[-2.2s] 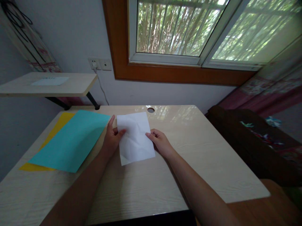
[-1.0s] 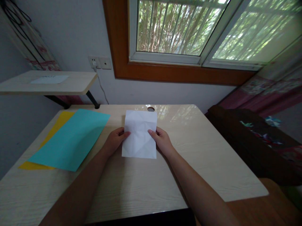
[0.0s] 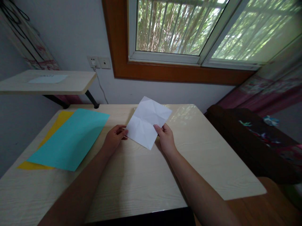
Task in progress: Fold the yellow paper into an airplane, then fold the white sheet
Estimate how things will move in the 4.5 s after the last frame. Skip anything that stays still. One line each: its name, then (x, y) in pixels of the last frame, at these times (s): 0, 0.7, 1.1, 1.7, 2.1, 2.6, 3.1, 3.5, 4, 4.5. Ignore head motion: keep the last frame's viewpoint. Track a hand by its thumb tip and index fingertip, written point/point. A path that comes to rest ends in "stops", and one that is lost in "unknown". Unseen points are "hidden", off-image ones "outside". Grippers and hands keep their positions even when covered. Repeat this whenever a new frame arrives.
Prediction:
creased white paper sheet: (148, 122) (145, 121) (144, 123) (138, 137) (141, 146) (140, 148) (142, 146) (143, 146) (144, 145) (145, 137)
left hand: (129, 130)/(127, 127) (123, 126)/(122, 123) (124, 127)/(123, 123) (128, 132)/(129, 130) (131, 134)/(129, 123) (124, 127)/(125, 128) (125, 128)/(123, 122) (125, 128)/(124, 125) (125, 128)/(125, 124) (135, 142)/(137, 140)
right hand: (156, 125)/(155, 124) (153, 127)/(152, 126) (152, 127)/(151, 124) (149, 134)/(145, 130) (147, 134)/(144, 130) (146, 135)/(144, 132) (148, 133)/(147, 132) (148, 132)/(148, 132) (149, 132)/(149, 128) (153, 128)/(153, 126)

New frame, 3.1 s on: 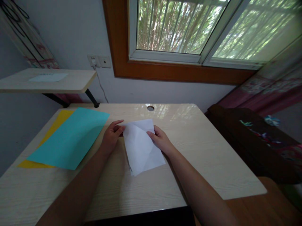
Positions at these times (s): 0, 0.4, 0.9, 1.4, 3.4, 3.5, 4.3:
creased white paper sheet: (142, 146) (143, 145) (144, 144) (145, 137) (139, 134) (139, 135) (139, 140)
left hand: (125, 127)/(123, 121) (126, 127)/(124, 124) (126, 127)/(125, 124) (135, 141)/(137, 139) (125, 129)/(119, 116) (124, 129)/(119, 117) (121, 127)/(119, 128)
right hand: (148, 132)/(147, 132) (148, 132)/(148, 132) (150, 131)/(149, 127) (153, 128)/(154, 125) (153, 128)/(160, 119) (152, 128)/(158, 122) (157, 126)/(160, 128)

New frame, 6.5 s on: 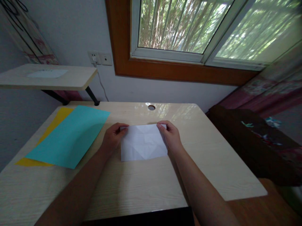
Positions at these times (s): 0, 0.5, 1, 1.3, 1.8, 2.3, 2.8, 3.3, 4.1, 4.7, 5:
creased white paper sheet: (143, 142) (142, 149) (140, 161) (141, 159) (141, 132) (137, 137) (141, 142) (141, 136) (136, 131) (134, 132) (133, 133)
left hand: (127, 130)/(128, 127) (128, 132)/(130, 129) (132, 135)/(132, 133) (130, 132)/(130, 125) (128, 125)/(127, 121) (134, 134)/(133, 128) (136, 139)/(136, 135) (133, 131)/(131, 131) (125, 125)/(124, 128) (129, 130)/(129, 127) (131, 133)/(129, 128)
right hand: (159, 125)/(158, 124) (146, 138)/(144, 132) (146, 144)/(146, 145) (145, 144)/(148, 146) (153, 126)/(155, 129) (149, 129)/(148, 130) (157, 125)/(158, 132) (161, 123)/(159, 132) (149, 130)/(149, 135) (149, 131)/(149, 134) (147, 132)/(147, 133)

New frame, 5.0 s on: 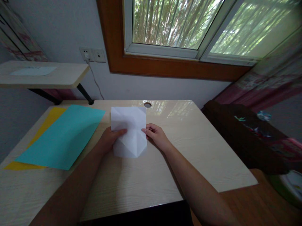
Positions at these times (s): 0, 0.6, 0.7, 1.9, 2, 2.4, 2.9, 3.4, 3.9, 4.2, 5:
creased white paper sheet: (129, 131) (129, 129) (128, 129) (129, 129) (130, 130) (133, 130) (134, 128) (134, 128) (135, 128) (133, 126) (127, 118)
left hand: (127, 131)/(126, 126) (124, 127)/(124, 125) (124, 127)/(124, 124) (125, 128)/(124, 125) (126, 128)/(125, 126) (125, 128)/(125, 128) (123, 125)/(120, 130) (123, 125)/(119, 131) (124, 126)/(121, 130) (120, 124)/(118, 128) (117, 121)/(115, 124)
right hand: (143, 130)/(143, 131) (143, 131)/(147, 127) (144, 131)/(146, 126) (144, 130)/(145, 127) (144, 129)/(145, 128) (146, 127)/(147, 129) (146, 126)/(148, 127) (146, 126)/(148, 123) (147, 126)/(150, 120) (144, 131)/(147, 119) (147, 128)/(147, 120)

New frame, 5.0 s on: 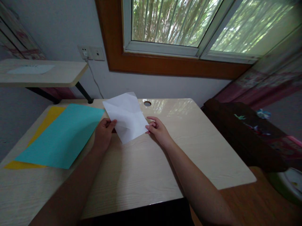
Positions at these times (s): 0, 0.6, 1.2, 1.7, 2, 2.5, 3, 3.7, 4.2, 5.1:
creased white paper sheet: (126, 117) (135, 121) (134, 127) (121, 111) (126, 115) (131, 125) (136, 131) (135, 137) (137, 137) (140, 137)
left hand: (117, 120)/(114, 123) (121, 127)/(121, 119) (127, 131)/(131, 125) (117, 120)/(120, 119) (122, 123)/(124, 120) (124, 126)/(122, 120) (119, 129)/(116, 113) (120, 124)/(121, 122) (120, 123)/(119, 121) (122, 126)/(121, 123)
right hand: (146, 127)/(147, 119) (153, 121)/(152, 119) (156, 124)/(152, 120) (145, 128)/(147, 116) (148, 126)/(150, 116) (147, 126)/(149, 121) (152, 127)/(150, 122) (151, 125)/(150, 121) (154, 121)/(153, 119) (156, 120)/(157, 116)

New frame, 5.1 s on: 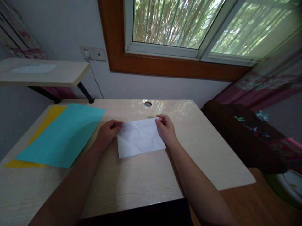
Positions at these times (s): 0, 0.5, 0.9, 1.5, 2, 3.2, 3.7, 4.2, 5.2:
creased white paper sheet: (140, 137) (141, 137) (139, 137) (140, 142) (136, 135) (133, 138) (132, 136) (140, 127) (135, 129)
left hand: (123, 126)/(122, 124) (124, 126)/(123, 123) (121, 126)/(123, 123) (125, 129)/(126, 128) (120, 124)/(122, 122) (124, 130)/(124, 129) (120, 128)/(123, 126) (127, 138)/(132, 134) (132, 144)/(136, 137)
right hand: (156, 120)/(157, 116) (157, 120)/(156, 117) (155, 121)/(154, 119) (154, 122)/(154, 121) (149, 126)/(152, 115) (144, 132)/(139, 128) (134, 145)/(133, 131) (145, 129)/(145, 122) (155, 135)/(147, 131)

